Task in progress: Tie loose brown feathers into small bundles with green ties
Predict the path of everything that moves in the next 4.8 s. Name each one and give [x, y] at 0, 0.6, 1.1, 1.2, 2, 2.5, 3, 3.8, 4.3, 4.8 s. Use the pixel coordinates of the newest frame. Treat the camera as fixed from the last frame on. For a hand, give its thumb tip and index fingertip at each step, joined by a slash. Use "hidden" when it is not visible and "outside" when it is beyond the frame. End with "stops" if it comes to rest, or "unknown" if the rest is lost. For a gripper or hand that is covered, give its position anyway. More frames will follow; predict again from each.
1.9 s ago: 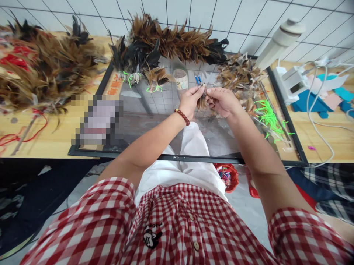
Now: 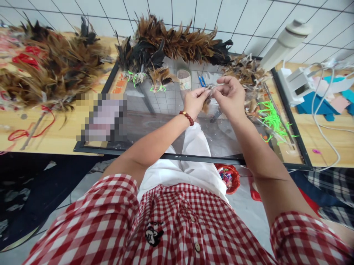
small bunch of brown feathers: [207, 101] [213, 104] [210, 106] [207, 107] [203, 90] [198, 90] [197, 90] [201, 100] [206, 100] [202, 100]
left hand: [211, 88]/[210, 91] [220, 94]/[215, 98] [220, 90]/[217, 99] [221, 93]/[216, 100] [198, 78]/[203, 80] [190, 81]/[198, 75] [189, 78]/[195, 74] [203, 79]/[205, 86] [211, 85]/[209, 89] [208, 84]/[208, 89]
right hand: [206, 86]/[211, 79] [211, 94]/[211, 90] [211, 90]/[215, 96] [209, 89]/[212, 95] [202, 93]/[204, 102] [214, 89]/[216, 90] [208, 99]/[214, 100] [220, 104]/[226, 104] [205, 91]/[213, 98] [227, 94]/[229, 95]

